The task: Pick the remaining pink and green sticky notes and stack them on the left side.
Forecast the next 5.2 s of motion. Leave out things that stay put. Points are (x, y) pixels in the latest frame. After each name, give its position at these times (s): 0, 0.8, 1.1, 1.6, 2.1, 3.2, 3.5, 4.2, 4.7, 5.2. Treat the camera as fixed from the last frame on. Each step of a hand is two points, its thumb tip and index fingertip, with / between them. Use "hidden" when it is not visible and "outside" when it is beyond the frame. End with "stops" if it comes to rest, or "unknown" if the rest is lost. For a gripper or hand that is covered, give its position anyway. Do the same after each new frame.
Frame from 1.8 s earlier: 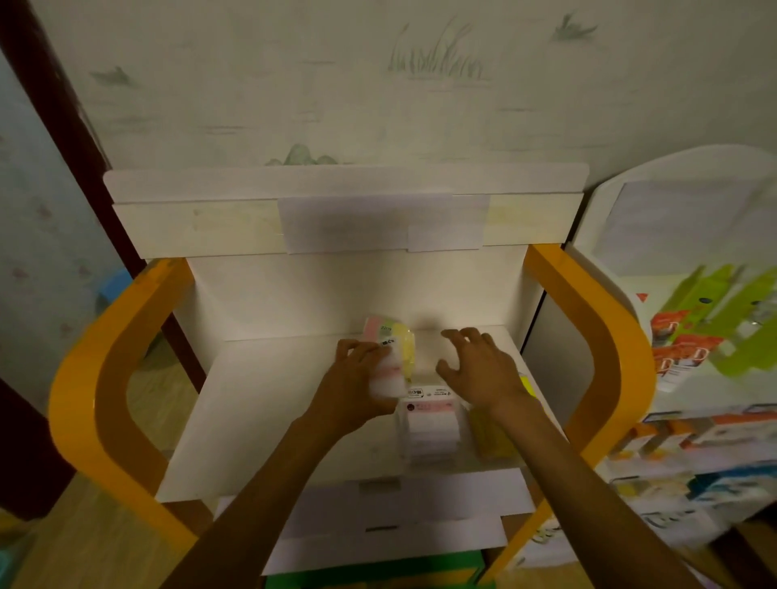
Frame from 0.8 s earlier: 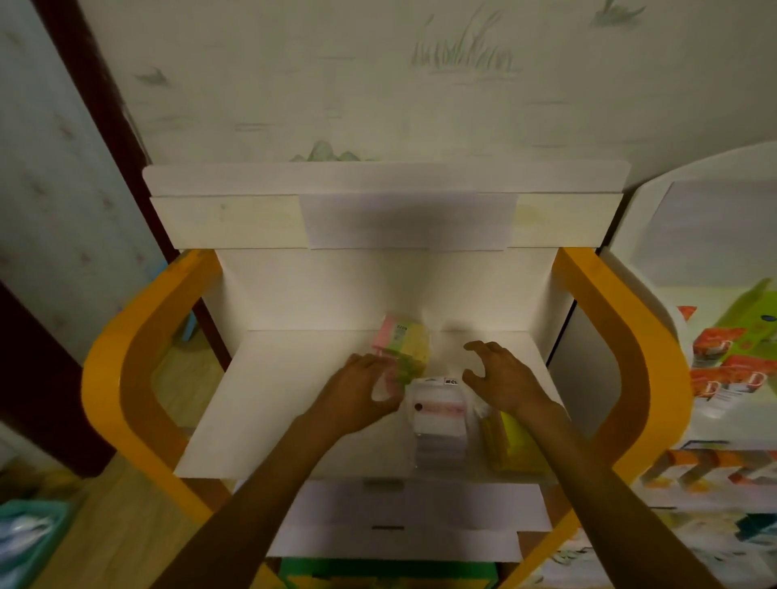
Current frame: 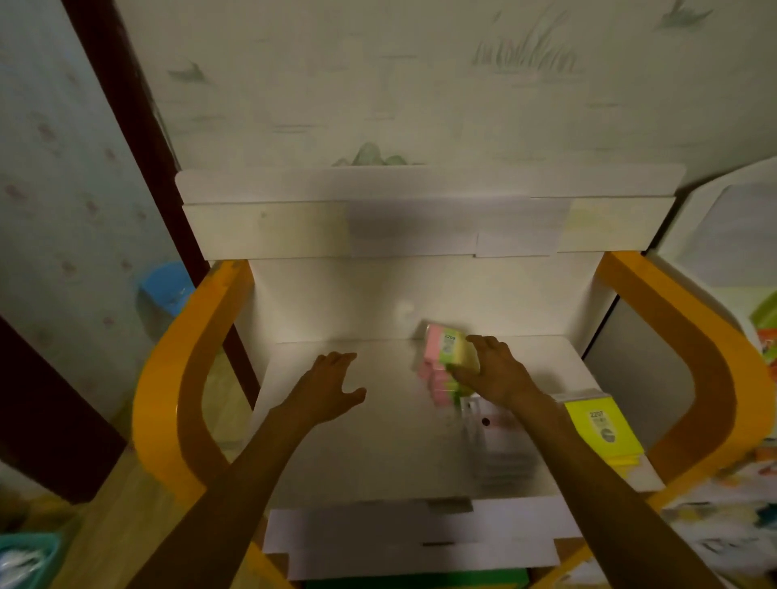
pink and green sticky note pack: (450, 346) (440, 344) (470, 328) (512, 336) (496, 341) (410, 456) (413, 456) hidden hidden hidden
pink and green sticky note pack: hidden hidden (451, 355) (460, 353) (433, 345) (359, 389) (359, 394) (415, 446) stops
left hand: (367, 387)/(353, 347) (388, 382)/(376, 344) (419, 369)/(401, 327) (469, 375)/(455, 334) (441, 373)/(427, 329) (371, 417)/(353, 362) (371, 423)/(354, 369) (427, 476)/(414, 415) (446, 387)/(423, 340) (479, 378)/(460, 332)
right hand: (451, 367)/(469, 335) (421, 364)/(438, 324) (450, 346)/(469, 307) (492, 353)/(515, 316) (478, 360)/(494, 317) (392, 473)/(397, 429) (403, 429)/(402, 385) (473, 359)/(470, 332) (488, 365)/(486, 339) (505, 371)/(505, 343)

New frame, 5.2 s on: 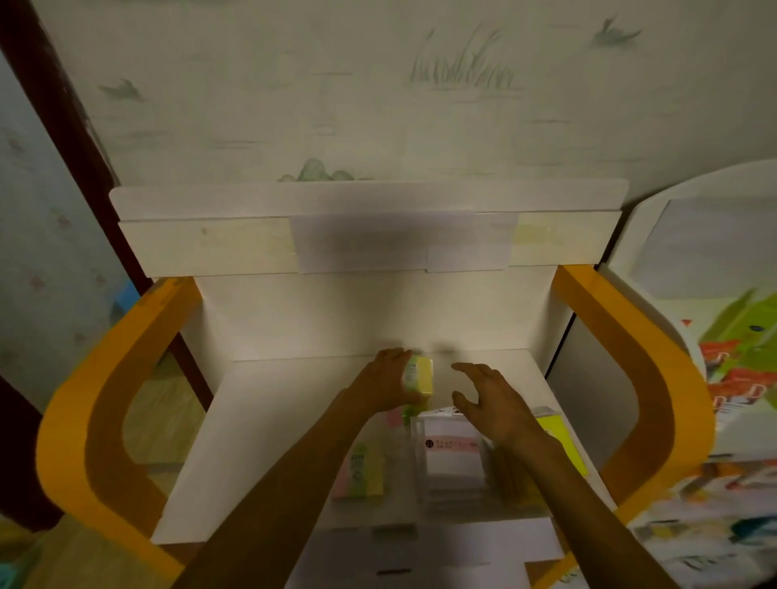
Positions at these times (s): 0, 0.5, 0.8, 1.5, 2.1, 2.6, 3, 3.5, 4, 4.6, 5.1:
pink and green sticky note pack: (414, 374) (400, 368) (363, 373) (312, 393) (289, 399) (287, 414) (295, 415) (359, 456) stops
pink and green sticky note pack: hidden (413, 375) (413, 375) (388, 377) (358, 418) (346, 476) (356, 473) hidden hidden hidden hidden
left hand: (428, 397)/(412, 349) (409, 392)/(398, 354) (370, 400)/(360, 353) (323, 416)/(307, 364) (299, 425)/(284, 374) (299, 440)/(282, 384) (307, 442)/(292, 389) (375, 483)/(360, 425) (378, 477)/(364, 408) (420, 400)/(397, 354) (412, 404)/(404, 359)
right hand: (451, 390)/(454, 360) (452, 385)/(453, 355) (426, 374)/(429, 346) (383, 399)/(394, 359) (338, 449)/(354, 390) (327, 503)/(343, 438) (351, 425)/(355, 382) (405, 386)/(404, 349) (417, 386)/(418, 352) (442, 388)/(445, 358) (447, 380)/(449, 352)

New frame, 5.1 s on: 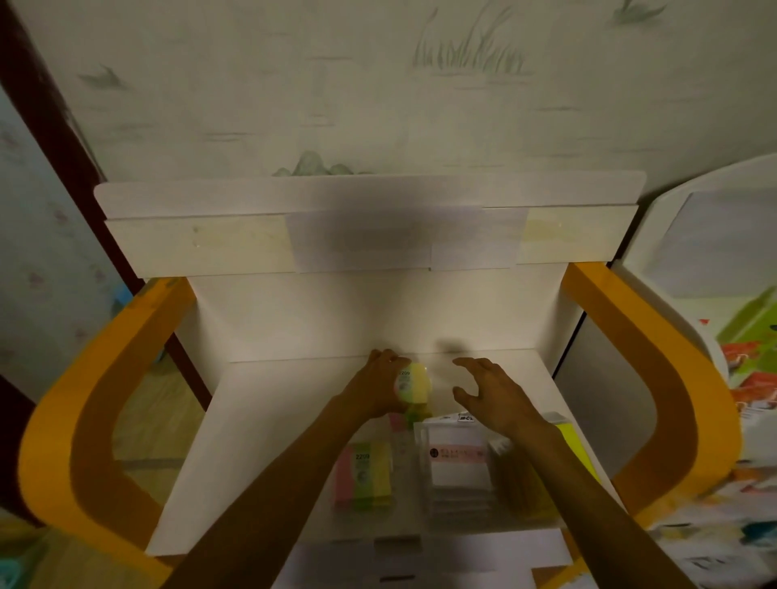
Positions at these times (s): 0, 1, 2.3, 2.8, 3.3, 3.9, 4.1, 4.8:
pink and green sticky note pack: (407, 383) (309, 389) (299, 414) (345, 436) (367, 459) (365, 466) stops
pink and green sticky note pack: hidden (389, 386) (359, 476) (365, 478) hidden hidden hidden hidden
pink and green sticky note pack: hidden hidden (409, 393) (409, 393) (409, 393) (409, 393) (409, 393) (392, 384)
left hand: (416, 409)/(407, 361) (315, 414)/(305, 357) (304, 446)/(290, 386) (356, 470)/(342, 407) (376, 490)/(367, 413) (407, 400)/(391, 353) (419, 416)/(402, 363) (399, 413)/(387, 367)
right hand: (453, 384)/(455, 355) (382, 401)/(384, 364) (345, 503)/(343, 432) (410, 401)/(410, 362) (429, 400)/(430, 364) (449, 394)/(452, 364) (457, 392)/(458, 361) (448, 387)/(450, 357)

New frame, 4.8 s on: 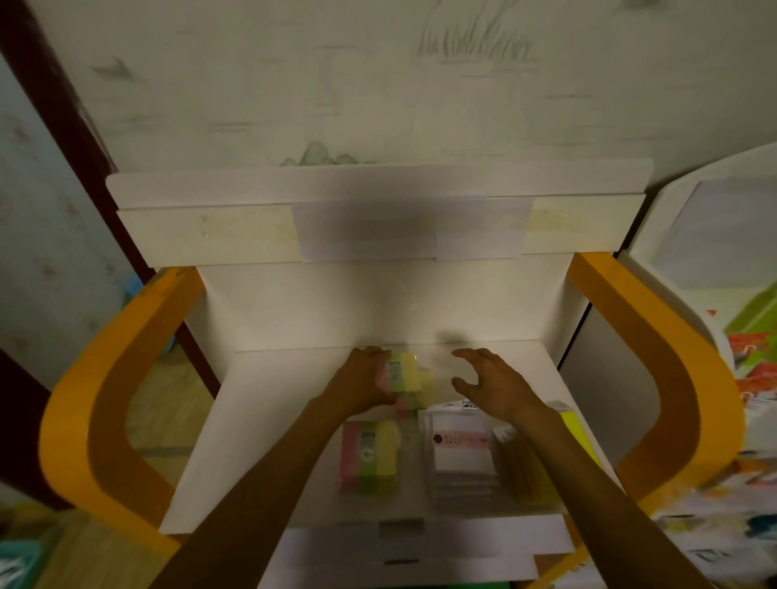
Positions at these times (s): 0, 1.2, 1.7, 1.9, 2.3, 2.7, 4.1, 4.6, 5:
pink and green sticky note pack: (397, 373) (315, 393) (315, 397) (311, 395) (297, 390) (298, 396) (372, 443) stops
pink and green sticky note pack: (416, 389) (402, 385) (391, 362) (385, 372) (359, 423) (357, 444) hidden hidden hidden
left hand: (403, 400)/(392, 356) (314, 424)/(298, 358) (314, 427)/(298, 362) (310, 427)/(295, 364) (295, 427)/(281, 366) (296, 432)/(280, 370) (380, 450)/(364, 386) (412, 399)/(396, 354) (414, 421)/(407, 378)
right hand: (453, 375)/(454, 346) (388, 405)/(403, 375) (376, 383)/(394, 345) (370, 396)/(387, 351) (337, 449)/(358, 398) (332, 464)/(358, 410) (447, 381)/(451, 352) (456, 378)/(459, 351) (462, 373)/(464, 348)

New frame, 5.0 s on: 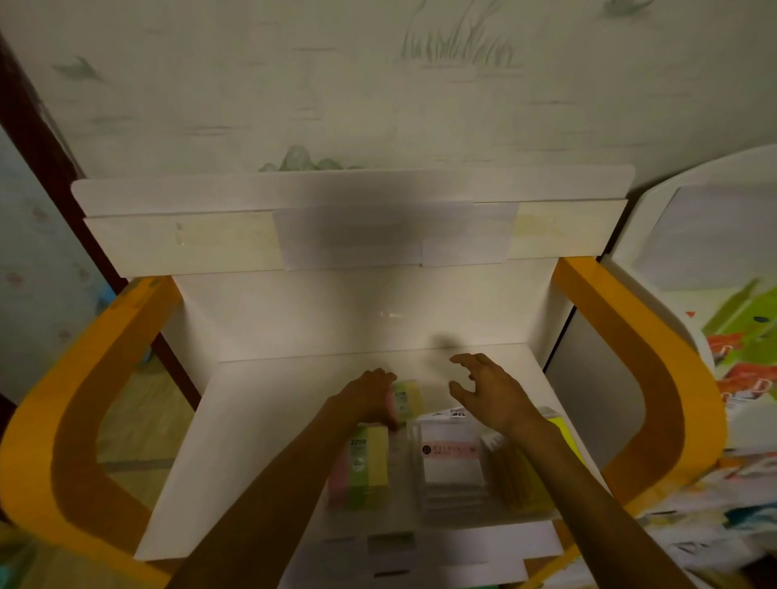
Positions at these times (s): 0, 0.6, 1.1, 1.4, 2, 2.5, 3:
pink and green sticky note pack: (402, 400) (375, 382) (347, 424) (354, 457) stops
left hand: (401, 431)/(394, 386) (372, 411)/(367, 356) (343, 458)/(336, 383) (348, 495)/(344, 415) (326, 459)/(310, 408) (378, 471)/(366, 414) (521, 486)/(503, 434)
right hand: (450, 381)/(451, 355) (448, 383)/(449, 357) (436, 394)/(438, 366) (433, 404)/(436, 373) (425, 441)/(427, 403) (447, 476)/(451, 430) (570, 481)/(562, 436)

